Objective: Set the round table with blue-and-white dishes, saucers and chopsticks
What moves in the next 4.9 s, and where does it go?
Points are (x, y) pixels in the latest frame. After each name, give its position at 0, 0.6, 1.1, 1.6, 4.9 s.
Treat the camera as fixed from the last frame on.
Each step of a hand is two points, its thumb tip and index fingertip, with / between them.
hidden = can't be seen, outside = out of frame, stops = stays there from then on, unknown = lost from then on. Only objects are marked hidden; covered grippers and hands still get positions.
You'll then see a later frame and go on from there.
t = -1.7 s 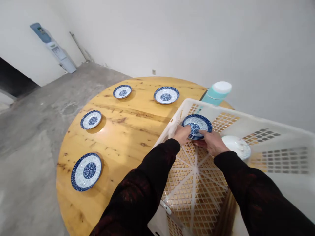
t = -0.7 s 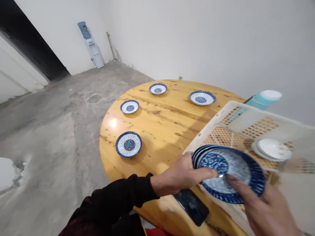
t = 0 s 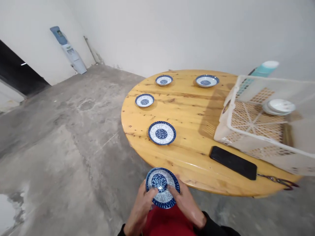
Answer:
blue-and-white bowl: (162, 187) (152, 145) (162, 123) (169, 108) (164, 130)
blue-and-white bowl stack: (162, 187) (153, 138) (162, 116) (165, 101) (180, 93)
left hand: (157, 187)/(157, 179) (151, 136)/(152, 136) (160, 115)/(162, 117) (164, 103)/(164, 105) (159, 123)/(165, 123)
right hand: (168, 183)/(165, 174) (157, 142)/(157, 139) (166, 122)/(167, 122) (166, 108)/(169, 111) (164, 135)/(163, 138)

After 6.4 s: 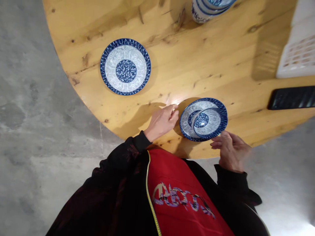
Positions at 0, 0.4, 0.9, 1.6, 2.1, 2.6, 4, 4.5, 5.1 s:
blue-and-white bowl: (207, 122) (199, 121) stops
blue-and-white bowl: (215, 3) (215, 3) (215, 3) (215, 3) (215, 3) (215, 3) (215, 3) (215, 3) outside
left hand: (177, 112)/(179, 110) (171, 117)/(174, 113) (160, 147)/(161, 141) (159, 190)/(158, 178) (106, 177)/(111, 166) (72, 159)/(81, 150) (88, 35)/(99, 42) outside outside
right hand: (223, 132)/(218, 134) (205, 149)/(202, 146) (191, 164)/(186, 157) (160, 187)/(154, 181) (122, 176)/(120, 170) (87, 161)/(87, 157) (117, 84)/(120, 85) (178, 32)/(181, 33) unknown

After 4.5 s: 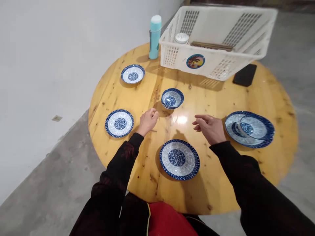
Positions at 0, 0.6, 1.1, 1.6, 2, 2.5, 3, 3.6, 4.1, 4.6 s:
blue-and-white bowl: (172, 98) (175, 96) (181, 92) (189, 140) (185, 158) (185, 159) (187, 160) (187, 161) (187, 162) (181, 158)
left hand: (157, 113)/(158, 113) (165, 97)/(165, 95) (168, 94)/(172, 91) (176, 138)/(177, 131) (172, 155)/(177, 150) (169, 152)/(172, 147) (157, 152)/(161, 150) (152, 151)/(155, 148) (150, 151)/(153, 147) (142, 167)/(146, 161)

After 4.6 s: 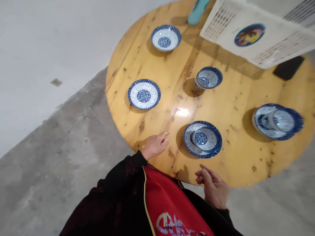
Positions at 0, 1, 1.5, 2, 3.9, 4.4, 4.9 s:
blue-and-white bowl: (209, 78) (209, 78) (209, 78) (209, 78) (208, 70) (217, 59) (156, 77)
left hand: (167, 139)/(169, 135) (166, 203)/(166, 190) (115, 175)/(120, 166) (92, 150)/(100, 144) (198, 65)/(201, 67) (204, 56)/(210, 58) (145, 72)/(154, 75)
right hand: (201, 168)/(199, 166) (181, 209)/(175, 198) (134, 182)/(133, 174) (110, 161)/(113, 156) (209, 82)/(208, 85) unknown

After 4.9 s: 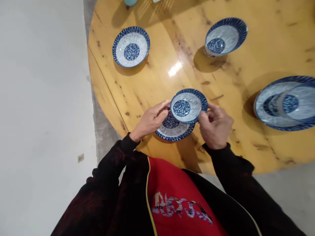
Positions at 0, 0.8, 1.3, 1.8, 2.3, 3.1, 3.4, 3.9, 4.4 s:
blue-and-white bowl: (188, 106) (175, 123) (176, 124) (170, 127) (169, 127) (165, 127) stops
left hand: (168, 110)/(176, 101) (158, 120)/(165, 117) unknown
right hand: (202, 112)/(201, 106) (187, 128)/(192, 122) (183, 132)/(187, 137) (183, 133)/(187, 137) (184, 132)/(186, 137) (186, 138)/(189, 137) (166, 151)/(171, 147) (148, 158)/(153, 151) (156, 175)/(158, 166)

